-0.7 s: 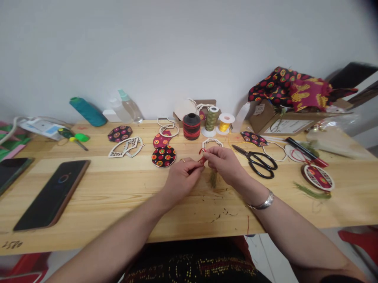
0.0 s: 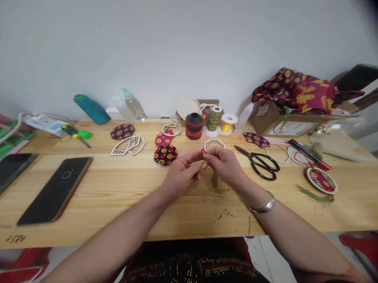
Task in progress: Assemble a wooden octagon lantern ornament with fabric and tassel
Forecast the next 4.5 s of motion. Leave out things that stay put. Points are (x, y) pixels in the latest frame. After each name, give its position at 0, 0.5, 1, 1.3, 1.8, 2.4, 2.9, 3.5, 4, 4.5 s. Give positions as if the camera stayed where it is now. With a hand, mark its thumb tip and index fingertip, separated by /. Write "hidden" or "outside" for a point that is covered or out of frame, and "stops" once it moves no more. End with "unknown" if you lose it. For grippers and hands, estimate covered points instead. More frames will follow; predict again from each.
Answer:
short red cord: (204, 157) (202, 157) (202, 157) (202, 157) (201, 159) (196, 157) (196, 157) (199, 157) (202, 158) (204, 157)
left hand: (204, 163)/(206, 153) (205, 161)/(207, 162) (205, 161)/(206, 160) (205, 162)/(206, 161) (202, 159)/(201, 160) (200, 157)/(199, 158) (199, 157)/(198, 158) (203, 159)/(203, 161) stops
right hand: (203, 155)/(206, 160) (202, 158)/(203, 161) (200, 157)/(204, 160) (200, 157)/(204, 161) (203, 157)/(200, 159) (201, 163)/(201, 165) (199, 170)/(199, 173) (198, 157)/(197, 158) (199, 159)/(199, 161) (204, 155)/(206, 159)

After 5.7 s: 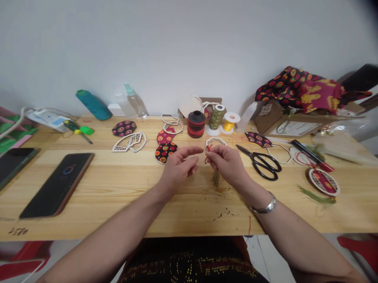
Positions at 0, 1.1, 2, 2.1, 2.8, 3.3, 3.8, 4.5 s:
short red cord: (207, 153) (204, 156) (202, 156) (202, 156) (200, 156) (198, 155) (202, 155) (204, 156)
left hand: (201, 158)/(204, 149) (203, 162)/(206, 163) (205, 157)/(203, 161) (205, 158)/(204, 161) (203, 155)/(201, 158) (201, 155)/(200, 156) (201, 156)/(201, 157) (208, 160)/(207, 162)
right hand: (205, 152)/(209, 159) (201, 157)/(204, 161) (202, 161)/(206, 167) (202, 161)/(206, 167) (206, 157)/(207, 162) (200, 167)/(199, 169) (207, 148)/(206, 156) (202, 153)/(203, 160)

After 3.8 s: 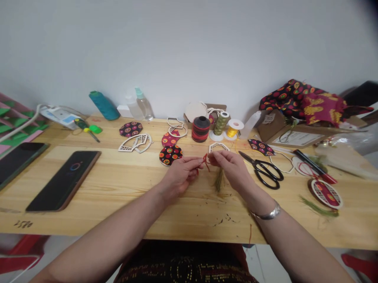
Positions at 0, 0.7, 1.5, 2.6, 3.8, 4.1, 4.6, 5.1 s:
left hand: (205, 160)/(204, 161) (211, 165)/(211, 166) (209, 164)/(208, 166) (210, 164)/(209, 166) (211, 170)/(214, 171) (208, 171)/(214, 166) (204, 162)/(205, 157) (209, 165)/(213, 165)
right hand: (212, 153)/(210, 161) (206, 157)/(207, 164) (202, 164)/(202, 162) (206, 162)/(205, 162) (208, 157)/(211, 161) (210, 156)/(211, 161) (209, 155)/(212, 160) (206, 160)/(207, 163)

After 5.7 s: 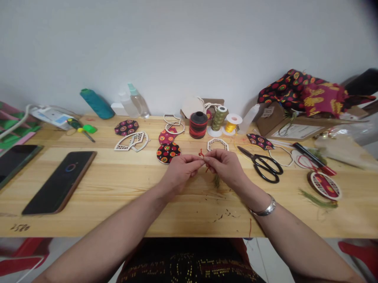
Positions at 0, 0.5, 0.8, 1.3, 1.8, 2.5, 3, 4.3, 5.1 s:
right hand: (203, 157)/(205, 160) (207, 158)/(202, 159) (206, 159)/(208, 164) (205, 168)/(202, 170) (207, 152)/(206, 157) (204, 154)/(209, 159) (201, 160)/(200, 158) (209, 153)/(209, 158) (208, 151)/(211, 157)

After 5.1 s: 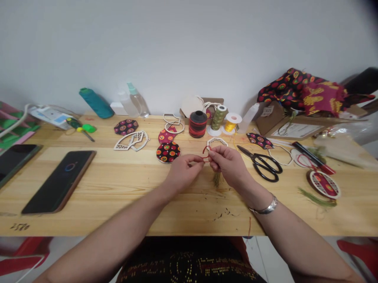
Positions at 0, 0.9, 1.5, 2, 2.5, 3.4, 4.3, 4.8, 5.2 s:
left hand: (204, 164)/(205, 162) (208, 161)/(208, 161) (204, 159)/(206, 159) (208, 162)/(211, 162) (205, 162)/(208, 164) (204, 156)/(203, 159) (203, 156)/(201, 157) (206, 159)/(206, 160) (207, 160)/(207, 162)
right hand: (207, 151)/(210, 156) (206, 156)/(206, 161) (203, 155)/(207, 159) (204, 157)/(206, 160) (203, 156)/(206, 160) (209, 155)/(208, 159) (203, 163)/(203, 166) (201, 158)/(203, 157) (203, 158)/(207, 160)

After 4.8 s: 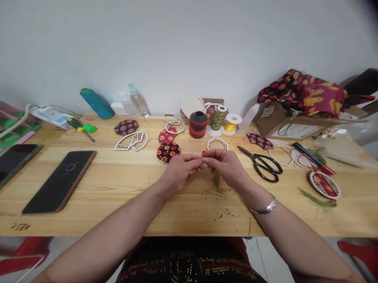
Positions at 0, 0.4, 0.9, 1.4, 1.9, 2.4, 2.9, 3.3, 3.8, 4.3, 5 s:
left hand: (206, 160)/(207, 160) (207, 160)/(207, 163) (207, 158)/(207, 162) (208, 165)/(209, 166) (206, 165)/(210, 166) (205, 161)/(205, 150) (210, 166)/(213, 157) (206, 166)/(212, 160) (204, 164)/(208, 161) (205, 162)/(208, 163) (208, 161)/(207, 163)
right hand: (201, 158)/(203, 157) (203, 158)/(208, 161) (207, 154)/(209, 160) (208, 153)/(209, 158) (207, 153)/(210, 158) (209, 153)/(210, 157) (208, 157)/(207, 160) (206, 157)/(207, 161) (206, 158)/(206, 161) (203, 155)/(208, 159) (202, 156)/(208, 160)

